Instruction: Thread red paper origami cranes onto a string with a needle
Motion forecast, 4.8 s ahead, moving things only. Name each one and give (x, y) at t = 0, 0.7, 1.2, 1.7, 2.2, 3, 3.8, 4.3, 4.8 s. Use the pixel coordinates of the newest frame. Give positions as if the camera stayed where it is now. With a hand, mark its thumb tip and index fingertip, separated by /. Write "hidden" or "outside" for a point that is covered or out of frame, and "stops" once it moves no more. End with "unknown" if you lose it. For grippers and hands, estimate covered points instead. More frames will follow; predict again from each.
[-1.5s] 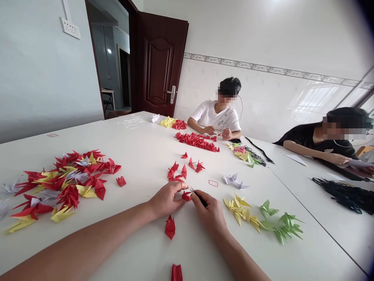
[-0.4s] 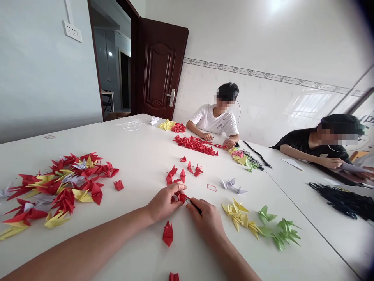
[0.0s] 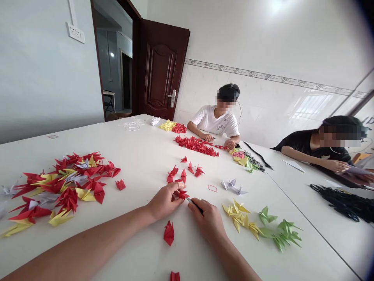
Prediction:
red paper crane: (183, 195) (176, 183) (176, 183) (176, 183) (176, 183) (176, 183) (176, 183) (176, 183) hidden
red paper crane: (169, 233) (169, 233) (175, 221) (177, 198) (178, 200) (178, 199) (183, 193) (183, 193) hidden
red paper crane: (175, 276) (175, 276) (175, 276) (175, 276) (175, 276) (175, 276) (175, 276) (183, 273) (180, 197)
left hand: (183, 198)/(186, 186) (170, 230)/(181, 219) (173, 237)/(182, 226) (182, 205)/(183, 198) (183, 207)/(186, 196) (181, 204)/(184, 195) (184, 240)/(192, 227) outside/(191, 271) (184, 203)/(185, 198)
right hand: (192, 203)/(190, 209) (195, 198)/(192, 203) (194, 198)/(192, 202) (193, 200)/(190, 202) (192, 200)/(190, 202) (192, 201)/(190, 203) (195, 198)/(193, 204) (195, 198)/(192, 200) (193, 201)/(191, 203)

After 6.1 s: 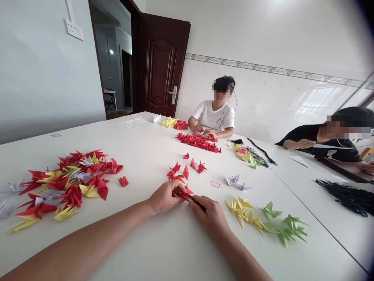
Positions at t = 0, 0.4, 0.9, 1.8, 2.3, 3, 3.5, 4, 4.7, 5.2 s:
black thread snips: (198, 205) (198, 205) (201, 202) (201, 204) (174, 201) (181, 187) (166, 180) (176, 180) (183, 201) (180, 203)
pile of red, yellow and white paper cranes: (69, 183) (69, 183) (69, 183) (69, 183) (69, 183) (87, 189) (110, 190) (115, 199) (127, 216) (127, 216)
left hand: (185, 199)/(186, 195) (185, 199)/(186, 195) (184, 197)/(185, 191) (108, 153)/(112, 149) (22, 154)/(42, 154) (106, 149)/(110, 154) (132, 151)/(137, 152) unknown
right hand: (192, 203)/(191, 210) (192, 203)/(191, 210) (194, 198)/(191, 202) (193, 203)/(193, 198) (170, 202)/(168, 197) (175, 185)/(177, 184) (162, 180)/(161, 176) (176, 168)/(174, 175) (176, 202)/(174, 203) (174, 204)/(171, 199)

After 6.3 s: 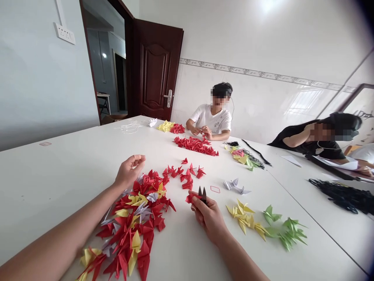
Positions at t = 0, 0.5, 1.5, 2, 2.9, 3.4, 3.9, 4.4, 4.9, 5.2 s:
black thread snips: (202, 196) (197, 204) (191, 205) (191, 211) (191, 209) (191, 194) (191, 194) (191, 202) (189, 203) (188, 204)
red paper crane: (193, 197) (186, 205) (177, 194) (178, 200) (178, 200) hidden hidden hidden hidden hidden
left hand: (148, 162)/(148, 159) (177, 209)/(186, 204) (171, 196)/(176, 198) (170, 200)/(177, 202) (168, 198)/(176, 202) (168, 172)/(173, 171) (168, 177)/(170, 179) (173, 175)/(173, 174) (182, 191)/(187, 184) (183, 191)/(187, 186)
right hand: (194, 195)/(189, 192) (187, 205)/(181, 200) (187, 203)/(183, 198) (186, 206)/(180, 203) (186, 205)/(180, 204) (192, 196)/(189, 210) (192, 195)/(188, 210) (189, 199)/(184, 209) (187, 202)/(181, 208) (187, 202)/(187, 217)

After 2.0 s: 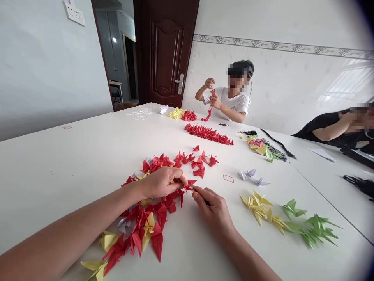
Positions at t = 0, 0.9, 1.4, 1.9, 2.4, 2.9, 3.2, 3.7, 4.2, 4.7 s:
black thread snips: (202, 197) (202, 195) (202, 181) (202, 181) (201, 189) (200, 190) (199, 191) (203, 192) (205, 191) (207, 191)
left hand: (180, 185)/(187, 187) (178, 183)/(186, 187) (178, 157)/(183, 157) (178, 163)/(180, 165) (184, 160)/(183, 160) (193, 176)/(198, 171) (194, 176)/(198, 172) (193, 174)/(195, 168) stops
right hand: (196, 192)/(190, 188) (197, 191)/(190, 190) (203, 182)/(199, 196) (204, 182)/(198, 196) (200, 185)/(194, 195) (198, 188)/(191, 194) (197, 188)/(197, 202) (198, 187)/(200, 202) stops

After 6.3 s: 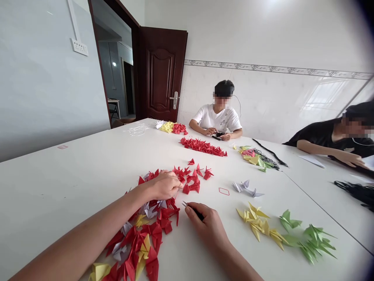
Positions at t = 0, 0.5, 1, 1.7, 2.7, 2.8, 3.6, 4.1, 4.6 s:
red paper crane: hidden hidden (163, 181) (179, 185) (186, 202) (186, 203) hidden hidden hidden
left hand: (179, 187)/(183, 192) (161, 172)/(168, 175) (165, 180)/(169, 183) (177, 182)/(182, 184) (182, 196)/(189, 200) (182, 196)/(189, 200) (174, 175)/(180, 175) (160, 176)/(166, 177) (160, 173)/(165, 177)

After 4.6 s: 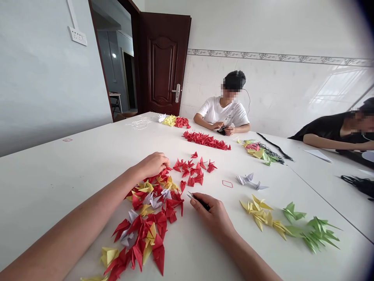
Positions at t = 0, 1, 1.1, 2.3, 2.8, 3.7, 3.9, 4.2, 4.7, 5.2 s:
black thread snips: (200, 201) (202, 201) (206, 198) (202, 199) (202, 199) (199, 202) (200, 201) (207, 197) (208, 195) (202, 198)
red paper crane: (166, 171) (178, 174) (183, 179) (192, 191) hidden hidden hidden hidden hidden hidden
red paper crane: hidden hidden hidden hidden hidden (163, 166) (171, 154) (184, 179) (196, 185) hidden
left hand: (164, 165)/(169, 170) (179, 175)/(183, 177) (180, 181)/(185, 184) (179, 189)/(187, 196) (175, 173)/(178, 174) (160, 162)/(162, 165) (167, 156)/(170, 158) (185, 174)/(188, 179) (190, 187)/(193, 194) (173, 163)/(178, 163)
right hand: (193, 199)/(189, 197) (195, 197)/(191, 195) (198, 195)/(194, 193) (196, 197)/(191, 200) (195, 196)/(192, 197) (192, 199)/(189, 197) (192, 198)/(189, 196) (200, 193)/(196, 190) (201, 191)/(197, 194) (196, 194)/(193, 201)

